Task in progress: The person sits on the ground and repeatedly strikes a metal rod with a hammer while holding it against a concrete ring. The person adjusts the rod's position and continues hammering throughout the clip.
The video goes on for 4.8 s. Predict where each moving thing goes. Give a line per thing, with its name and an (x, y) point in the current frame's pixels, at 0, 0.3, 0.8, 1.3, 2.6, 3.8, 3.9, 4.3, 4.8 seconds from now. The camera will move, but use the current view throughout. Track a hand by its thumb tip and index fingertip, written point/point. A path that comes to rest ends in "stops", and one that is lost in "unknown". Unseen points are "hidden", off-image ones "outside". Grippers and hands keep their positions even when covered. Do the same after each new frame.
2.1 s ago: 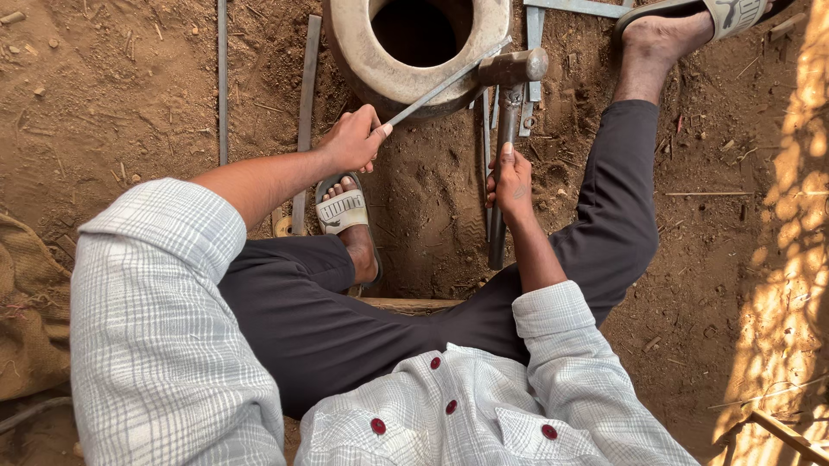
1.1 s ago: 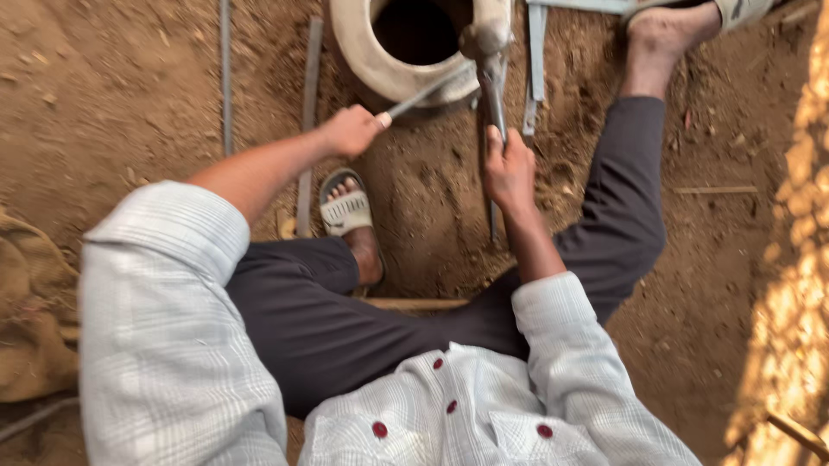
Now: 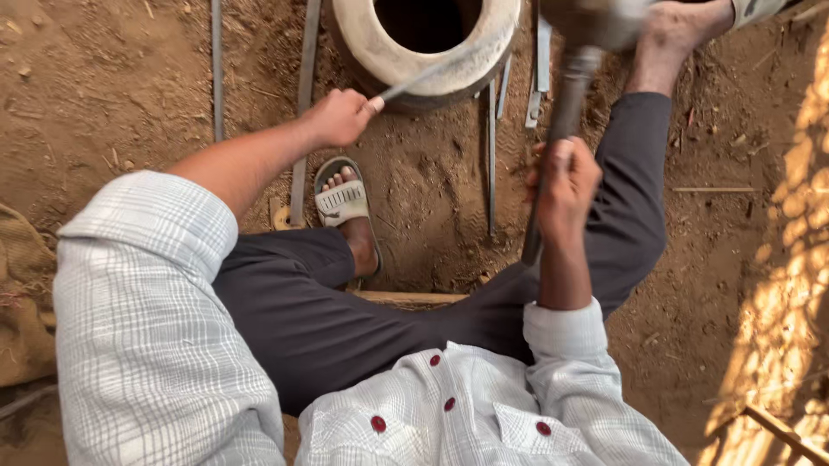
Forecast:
metal-handled hammer: (566, 114) (565, 111) (559, 114) (532, 114) (515, 102) (563, 114) (577, 110) (522, 109) (564, 92)
right hand: (564, 143)/(541, 155) (546, 137)/(535, 141) (556, 143)/(537, 156) (530, 131)/(518, 145) (516, 115)/(510, 138) (563, 143)/(540, 153) (570, 149)/(547, 153) (520, 122)/(511, 139) (549, 112)/(538, 123)

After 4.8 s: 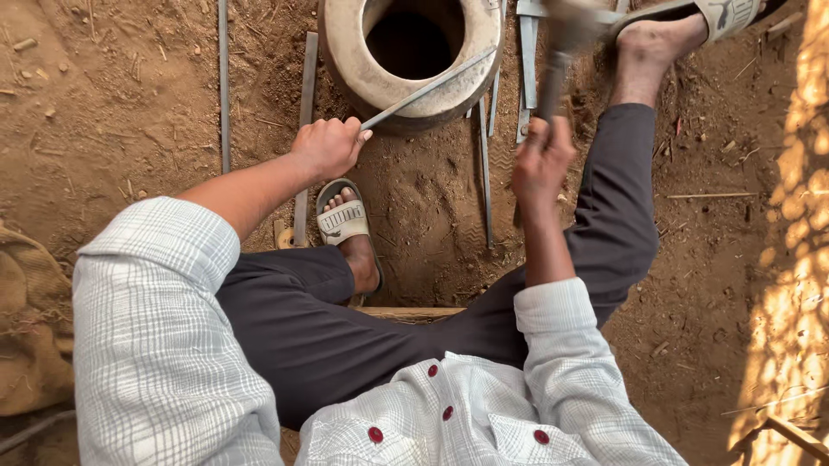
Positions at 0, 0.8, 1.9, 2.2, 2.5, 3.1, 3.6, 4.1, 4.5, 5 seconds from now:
metal-handled hammer: (548, 97) (508, 132) (480, 189) (473, 202) (478, 208) (479, 205) (479, 208) (478, 207) (480, 196) (490, 191)
short thin metal rod: (414, 96) (418, 96) (467, 128) (477, 127) (481, 123) (476, 122) (476, 125) (474, 128) (460, 129) (427, 118)
left hand: (368, 133)/(350, 136) (375, 130)/(362, 148) (457, 167)/(454, 181) (473, 162)/(466, 175) (480, 156)/(475, 171) (481, 156)/(474, 167) (482, 165)/(477, 168) (477, 174)/(470, 171) (453, 186)/(440, 174) (397, 170)/(395, 151)
right hand: (535, 117)/(526, 129) (509, 143)/(499, 161) (466, 189)/(467, 198) (461, 196)/(459, 205) (466, 188)/(463, 202) (465, 186)/(459, 201) (465, 184)/(457, 201) (463, 184)/(457, 201) (463, 187)/(465, 199) (474, 180)/(474, 189)

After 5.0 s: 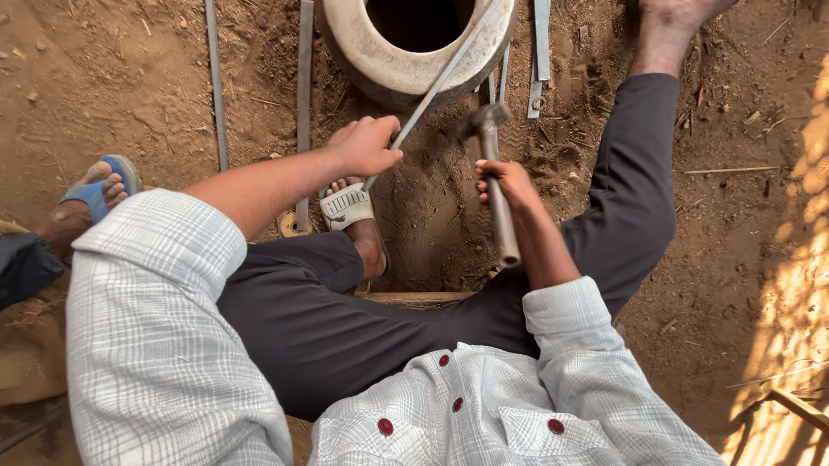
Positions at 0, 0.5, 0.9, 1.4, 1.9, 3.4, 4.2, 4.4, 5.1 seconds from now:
metal-handled hammer: (494, 175) (573, 95) (544, 106) (518, 107) (536, 106) (527, 109) (505, 108) (505, 107) (508, 99)
short thin metal rod: (427, 98) (421, 81) (426, 77) (422, 97) (415, 80) (412, 80) (411, 83) (412, 82) (408, 71)
left hand: (396, 154)/(394, 134) (388, 127)/(370, 126) (381, 115)/(360, 116) (378, 125)/(358, 122) (369, 115)/(351, 118) (371, 115)/(349, 125) (374, 116)/(352, 125) (375, 118)/(353, 124) (371, 112)/(353, 115)
right hand: (477, 163)/(477, 173) (525, 147)/(537, 133) (517, 153)/(517, 148) (505, 118)/(507, 135) (524, 128)/(520, 144) (521, 127)/(514, 143) (489, 134)/(502, 133) (486, 134)/(496, 133) (482, 130)/(495, 135)

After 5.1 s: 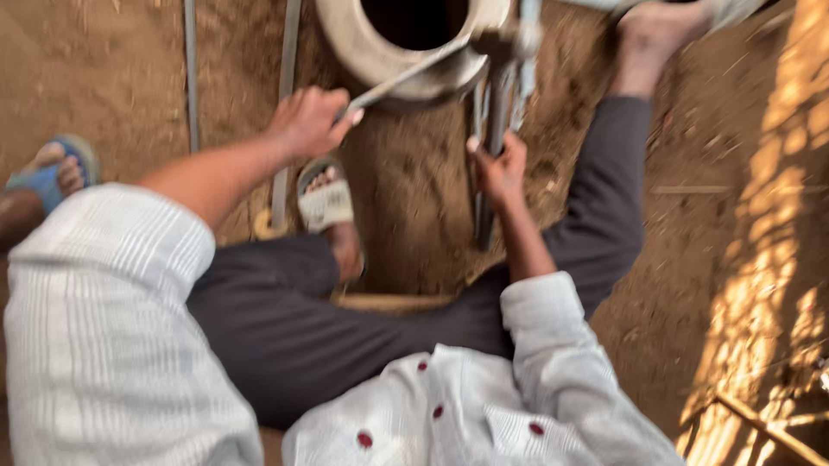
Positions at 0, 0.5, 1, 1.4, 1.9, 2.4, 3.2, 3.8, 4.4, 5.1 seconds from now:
metal-handled hammer: (497, 116) (494, 125) (535, 122) (561, 129) (576, 114) (580, 135) (512, 124) stops
right hand: (470, 145)/(482, 151) (472, 141)/(481, 151) (505, 152)/(502, 155) (540, 167)/(524, 151) (552, 160)/(529, 145) (546, 168)/(533, 150) (506, 134)/(498, 155) (501, 133)/(495, 157) (503, 136)/(494, 156) (497, 134)/(496, 153)

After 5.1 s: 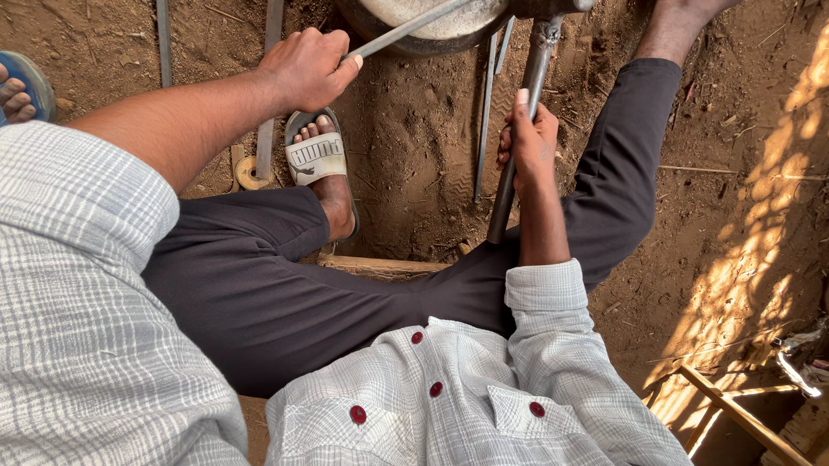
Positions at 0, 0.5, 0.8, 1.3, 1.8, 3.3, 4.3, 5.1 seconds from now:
metal-handled hammer: (531, 88) (529, 92) (529, 92) (530, 91) (535, 64) (571, 63) (542, 64) (523, 77)
short thin metal rod: (408, 28) (409, 39) (411, 31) (411, 32) (397, 24) (408, 26) (410, 32) (389, 27)
left hand: (354, 61)/(332, 71) (366, 76)/(337, 78) (366, 63)/(341, 78) (363, 68)/(336, 74) (356, 55)/(332, 49) (358, 62)/(333, 56) (353, 64)/(330, 59) (354, 56)/(331, 46)
right hand: (519, 95)/(513, 117) (490, 113)/(512, 119) (492, 113)/(513, 118) (495, 111)/(512, 118) (512, 65)/(525, 92) (541, 54)/(548, 70) (511, 85)/(525, 93) (495, 104)/(515, 111)

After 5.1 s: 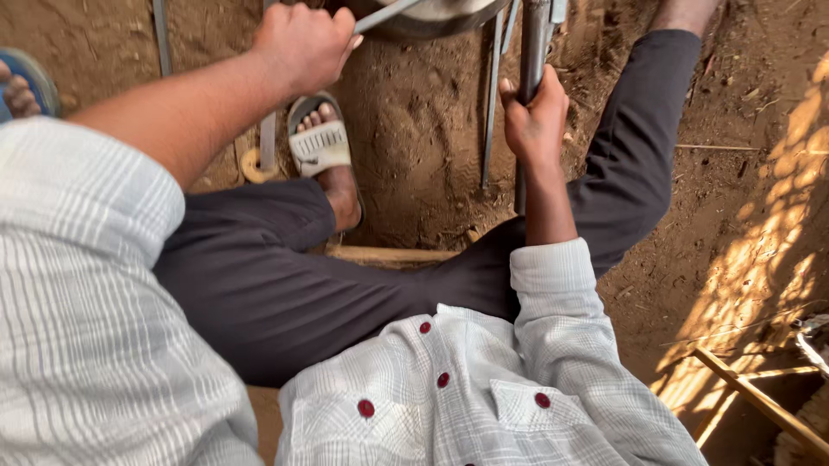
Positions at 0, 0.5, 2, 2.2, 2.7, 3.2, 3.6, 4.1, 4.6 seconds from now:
metal-handled hammer: (532, 58) (539, 72) (541, 79) (541, 80) (540, 83) (540, 83) (535, 127) (513, 159) (510, 163)
short thin metal rod: (392, 10) (409, 7) (427, 84) (439, 95) (453, 100) (469, 69) (484, 71) (516, 21) (518, 4)
left hand: (357, 43)/(334, 33) (360, 49)/(335, 40) (426, 113)/(405, 126) (441, 123)/(416, 136) (453, 128)/(427, 143) (460, 118)/(438, 134) (479, 117)/(456, 131) (522, 46)/(506, 63) (458, 93)/(445, 88)
right hand: (503, 88)/(524, 94) (505, 94)/(526, 103) (503, 96)/(521, 106) (503, 97)/(520, 108) (503, 95)/(519, 105) (502, 98)/(519, 106) (509, 123)/(521, 125) (505, 137)/(511, 149) (503, 145)/(505, 149)

